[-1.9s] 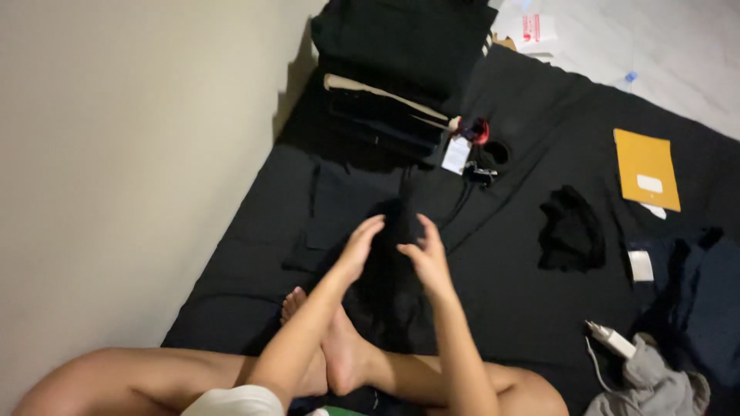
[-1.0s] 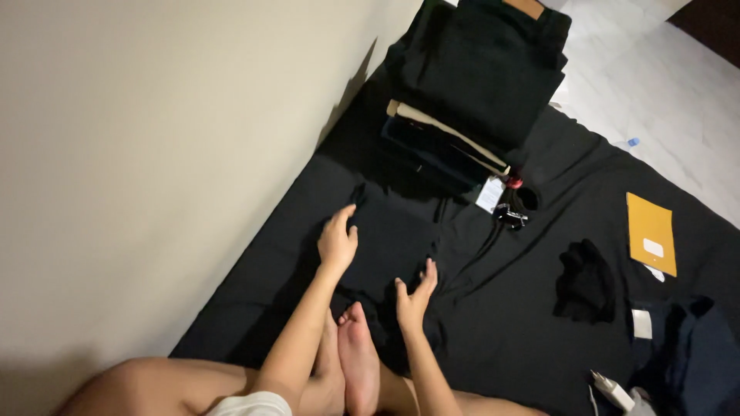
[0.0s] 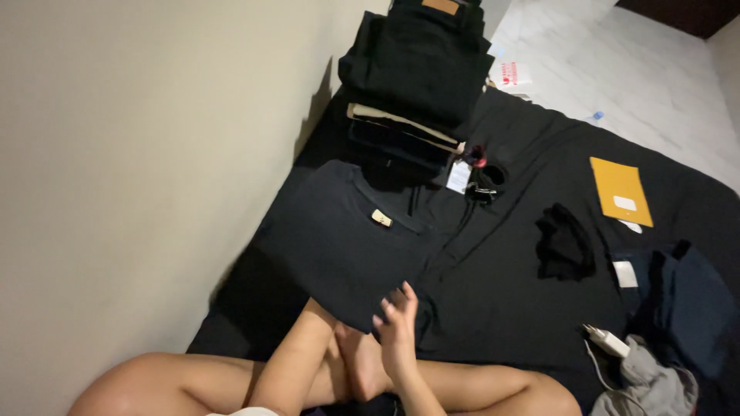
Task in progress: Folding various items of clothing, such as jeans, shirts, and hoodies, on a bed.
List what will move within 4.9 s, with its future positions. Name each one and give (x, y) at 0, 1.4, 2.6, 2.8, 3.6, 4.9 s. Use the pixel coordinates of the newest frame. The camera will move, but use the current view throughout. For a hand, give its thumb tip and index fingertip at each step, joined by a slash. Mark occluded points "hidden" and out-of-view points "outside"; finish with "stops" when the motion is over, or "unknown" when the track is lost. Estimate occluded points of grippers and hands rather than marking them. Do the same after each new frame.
black t-shirt: (350, 245) (439, 71) (428, 71) stops
black tank top: (564, 244) (564, 244) (564, 244) (564, 244) (564, 244) (468, 296)
left hand: (328, 230)/(354, 226) (408, 45)/(393, 13) (441, 99)/(450, 65) (428, 88)/(425, 52) (427, 116)/(434, 85) (421, 282)/(423, 283)
right hand: (384, 310)/(401, 284) (470, 81)/(505, 49) (443, 64)/(459, 40) (445, 67)/(463, 45) (473, 268)/(473, 251) (487, 308)/(489, 289)

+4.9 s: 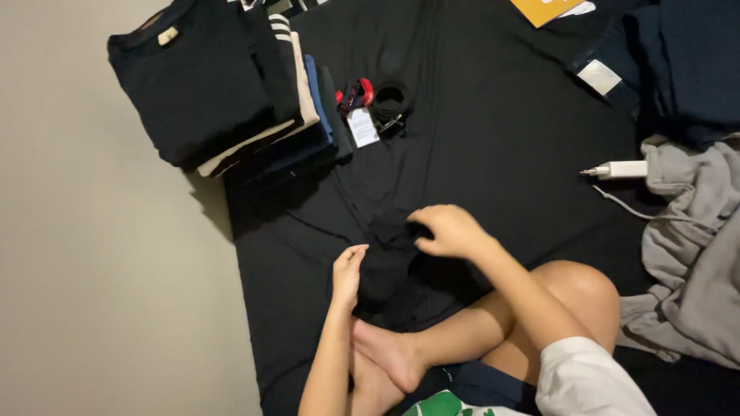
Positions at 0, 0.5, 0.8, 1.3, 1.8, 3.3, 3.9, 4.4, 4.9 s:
black tank top: (399, 240) (411, 233) (384, 204) (368, 224) (377, 224) (379, 231) (379, 234) (378, 234) (340, 253)
left hand: (362, 248)/(368, 244) (340, 267)/(337, 253) (292, 229)/(290, 215) (346, 297)/(346, 286) (361, 290)/(361, 282) (340, 286)/(339, 281) (332, 287)/(332, 282) (353, 317)/(352, 301) (290, 299)/(288, 295)
right hand: (418, 243)/(411, 221) (492, 159)/(492, 156) (499, 111)/(493, 109) (482, 233)/(485, 223) (443, 249)/(438, 219) (448, 247)/(453, 235) (447, 242)/(443, 236) (455, 261)/(449, 248) (459, 242)/(459, 236)

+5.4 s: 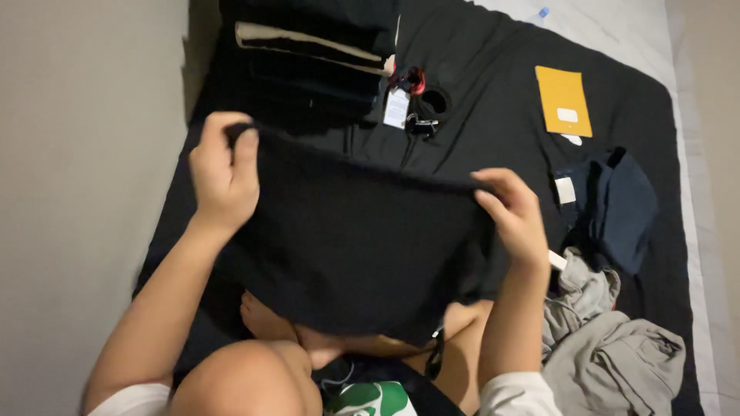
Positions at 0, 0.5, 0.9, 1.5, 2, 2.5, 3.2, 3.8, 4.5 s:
black tank top: (358, 243) (389, 131) (344, 202) (338, 236) (339, 230) (328, 230) (345, 249) (352, 254) (355, 247)
left hand: (249, 132)/(245, 126) (279, 132)/(276, 126) (281, 245)/(277, 238) (279, 207)/(271, 214) (249, 161)/(250, 178) (272, 193)/(267, 178) (293, 286)/(291, 284) (299, 281)/(294, 273) (268, 252)/(261, 243)
right hand: (479, 196)/(477, 180) (498, 171)/(498, 158) (413, 252)/(406, 245) (401, 241)/(404, 225) (452, 182)/(457, 173) (375, 178)/(370, 155) (399, 267)/(390, 259) (394, 280)/(395, 273) (434, 244)/(430, 236)

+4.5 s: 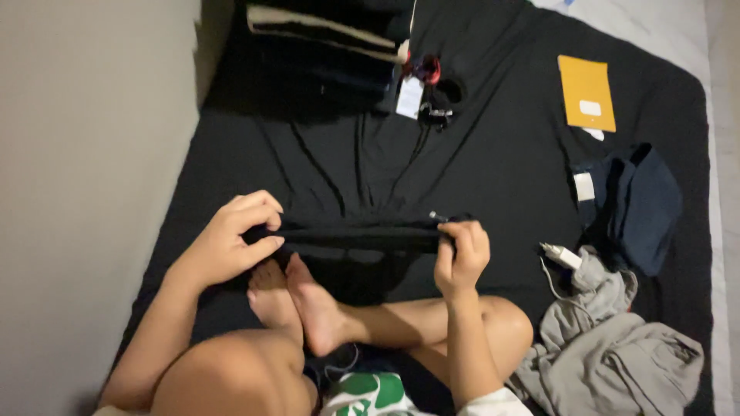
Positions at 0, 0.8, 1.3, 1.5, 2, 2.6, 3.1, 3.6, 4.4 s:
black tank top: (364, 233) (362, 199) (362, 188) (359, 193) (359, 195) (375, 185) (392, 181) (350, 213) (378, 196)
left hand: (275, 236)/(268, 226) (294, 203)/(289, 188) (297, 208)/(292, 184) (292, 207)/(292, 193) (295, 203)/(284, 193) (311, 209)/(304, 211) (380, 167)/(390, 156) (313, 203)/(319, 191) (327, 202)/(324, 181)
right hand: (445, 233)/(442, 226) (332, 232)/(333, 201) (296, 216)/(301, 182) (329, 217)/(324, 188) (408, 179)/(407, 154) (330, 214)/(327, 186) (401, 189)/(380, 179) (357, 210)/(326, 208) (440, 166)/(403, 163)

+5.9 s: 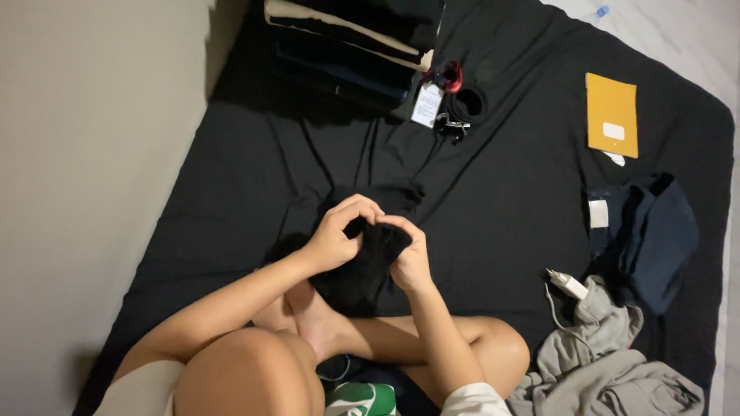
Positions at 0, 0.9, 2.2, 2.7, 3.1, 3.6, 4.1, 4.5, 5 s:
black tank top: (370, 237) (416, 227) (395, 218) (398, 232) (398, 214) (399, 212) (398, 210) (401, 223) (398, 215)
left hand: (370, 233)/(371, 222) (380, 372)/(407, 343) (315, 250)/(321, 239) (311, 282)/(297, 278) (282, 222)/(292, 235) (262, 243)/(253, 259) (338, 244)/(356, 222) (336, 276)/(335, 269) (339, 233)/(331, 228)
right hand: (381, 236)/(379, 220) (522, 150)/(516, 133) (458, 271)/(456, 258) (481, 287)/(483, 272) (489, 244)/(494, 232) (461, 247)/(473, 233) (453, 247)/(453, 234) (474, 279)/(474, 276) (456, 242)/(464, 242)

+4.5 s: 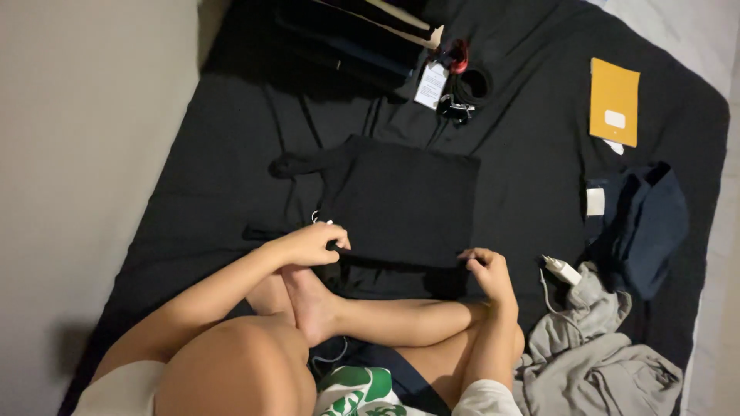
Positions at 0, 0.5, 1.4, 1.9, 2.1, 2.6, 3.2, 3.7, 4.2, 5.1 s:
black tank top: (402, 202) (399, 195) (396, 187) (390, 206) (396, 206) (377, 205) (405, 219) (368, 202) (360, 203) (333, 179)
left hand: (335, 253)/(334, 246) (338, 211)/(329, 205) (352, 148)/(355, 129) (345, 169)/(355, 162) (330, 217)/(345, 190) (338, 219)/(354, 194) (317, 194)/(321, 187) (306, 182)/(314, 186) (313, 203)/(308, 188) (291, 154)/(329, 164)
right hand: (471, 262)/(471, 259) (456, 224)/(463, 225) (463, 169)/(473, 149) (472, 204)/(472, 193) (469, 223)/(476, 206) (446, 199)/(462, 202) (496, 216)/(507, 213) (321, 190)/(332, 181) (392, 225)/(416, 206) (346, 243)/(315, 215)

